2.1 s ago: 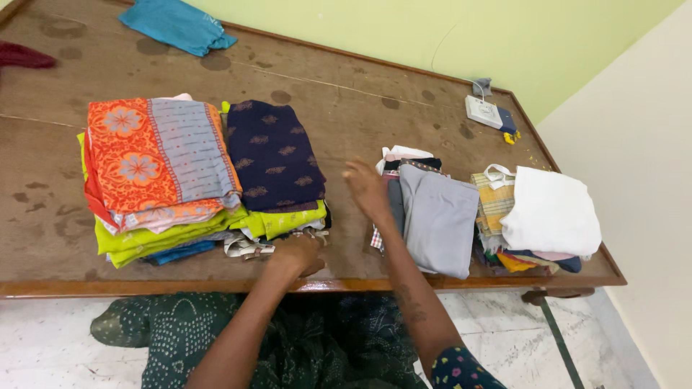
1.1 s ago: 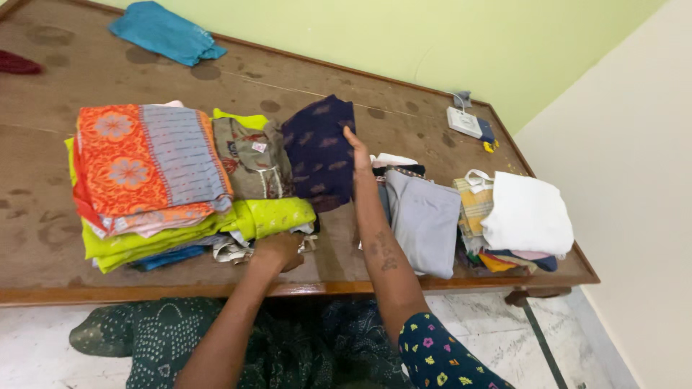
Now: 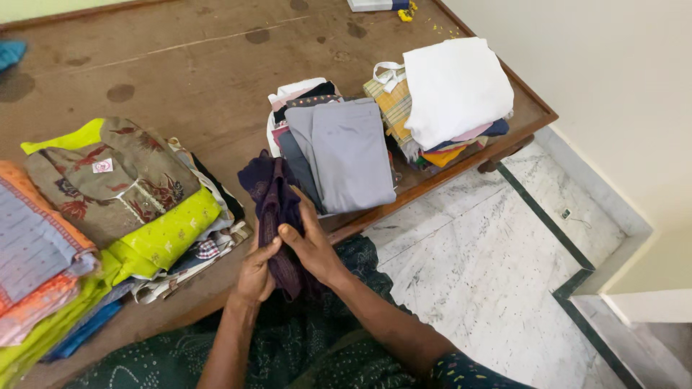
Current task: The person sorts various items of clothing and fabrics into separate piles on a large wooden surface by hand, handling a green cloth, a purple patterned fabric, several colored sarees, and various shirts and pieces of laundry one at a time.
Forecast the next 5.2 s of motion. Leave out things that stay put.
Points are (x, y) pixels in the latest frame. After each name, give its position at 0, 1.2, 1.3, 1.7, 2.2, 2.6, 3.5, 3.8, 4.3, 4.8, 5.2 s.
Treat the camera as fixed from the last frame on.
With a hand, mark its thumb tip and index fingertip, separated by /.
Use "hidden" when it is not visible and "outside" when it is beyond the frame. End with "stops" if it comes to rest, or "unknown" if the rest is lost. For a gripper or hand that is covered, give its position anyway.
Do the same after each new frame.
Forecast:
dark purple patterned fabric: (279, 221) (303, 227) (317, 213) (339, 148) (356, 149) (356, 150) (362, 209) stops
olive-brown floral top: (110, 182) (110, 182) (110, 182) (110, 182) (110, 182) (110, 182) (100, 151) (74, 164) (242, 255) (327, 222) (359, 142)
left hand: (277, 238)/(273, 208) (260, 266)/(293, 218) (222, 258)/(281, 214) (243, 237)/(285, 218) (264, 234)/(285, 221) (188, 226)/(209, 213) (102, 253)/(103, 239) (117, 253)/(150, 219) (195, 250)/(231, 222) (298, 220)/(285, 185) (335, 124)/(295, 92)
right hand: (281, 227)/(291, 190) (314, 206)/(315, 184) (344, 185)/(336, 174) (381, 89)/(409, 59) (323, 127)/(334, 95) (327, 126)/(336, 97) (123, 168)/(119, 155) (130, 170)/(121, 157) (302, 220)/(282, 207) (360, 207)/(352, 190) (409, 108)/(431, 76)

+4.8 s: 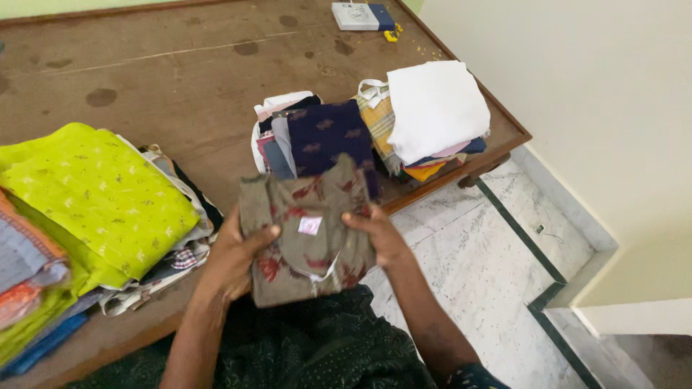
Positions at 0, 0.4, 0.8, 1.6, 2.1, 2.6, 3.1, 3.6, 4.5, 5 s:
olive-brown floral top: (308, 232) (344, 154) (332, 155) (324, 178) (324, 178) (324, 178) (324, 178) (324, 178) hidden hidden
orange and grey floral saree: (24, 254) (24, 254) (24, 254) (24, 254) outside outside (168, 219) (198, 284) (320, 168) (314, 156)
left hand: (278, 229)/(266, 193) (320, 136)/(282, 102) (340, 154)/(328, 127) (211, 279)/(208, 257) (164, 279)/(168, 265) (166, 272)/(162, 254) (73, 255)/(95, 227) (276, 250)/(256, 211) (134, 221)/(165, 213) (176, 221)/(197, 220)
right hand: (341, 219)/(335, 202) (393, 124)/(415, 96) (338, 141)/(341, 119) (307, 130)/(315, 105) (25, 185)/(63, 191) outside (152, 143)/(158, 130) (231, 241)/(200, 230) (384, 140)/(398, 119) (296, 136)/(302, 102)

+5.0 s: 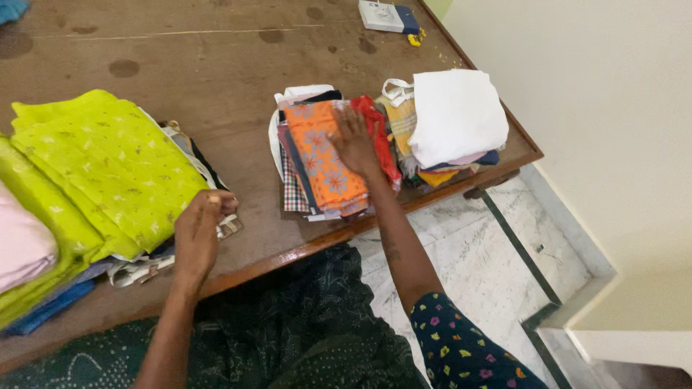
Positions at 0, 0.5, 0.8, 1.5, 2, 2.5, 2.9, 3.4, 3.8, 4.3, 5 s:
orange and grey floral saree: (341, 155) (363, 147) (370, 154) (364, 156) stops
pink garment with purple flowers: (19, 243) (19, 243) (19, 243) outside outside (117, 264) (252, 278) (236, 146) (241, 154) (235, 151) (235, 151)
small lime green patterned cloth: (108, 168) (108, 168) (108, 168) (108, 168) (108, 168) (108, 168) (108, 168) (108, 168) (108, 168) (108, 168) (137, 148)
left hand: (216, 202)/(233, 203) (256, 240)/(254, 231) (237, 258)/(231, 243) outside outside (131, 221)/(112, 213) (167, 229)/(161, 225) (151, 223)/(143, 219) (139, 222)/(135, 218) (66, 211)/(67, 203) (56, 209)/(62, 203)
right hand: (324, 134)/(333, 103) (354, 124)/(367, 106) (358, 125)/(375, 106) (4, 175)/(51, 147) outside (196, 240)/(203, 189) (275, 255)/(273, 242) (271, 135)/(306, 104) (240, 161)/(248, 135) (198, 241)/(188, 186) (191, 136)/(187, 134)

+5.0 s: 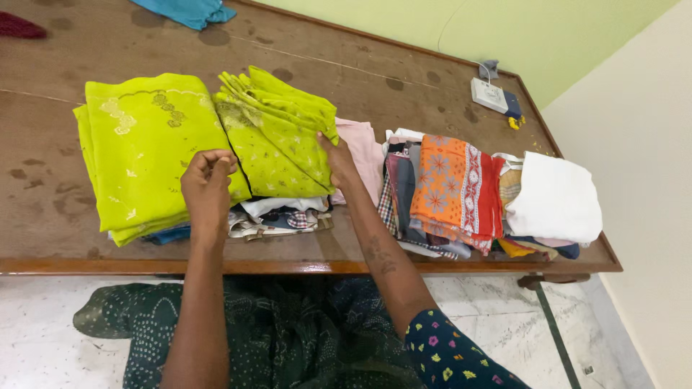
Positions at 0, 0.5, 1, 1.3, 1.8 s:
small lime green patterned cloth: (279, 132) (266, 132) (326, 167) (373, 233) (404, 219)
left hand: (225, 159)/(229, 156) (227, 163)/(231, 159) (252, 182)/(294, 175) (304, 215)/(338, 211) (361, 237)/(359, 206)
right hand: (317, 134)/(310, 132) (275, 178)/(275, 153) (317, 193)/(319, 157) (359, 245)/(351, 241) (372, 254)/(379, 216)

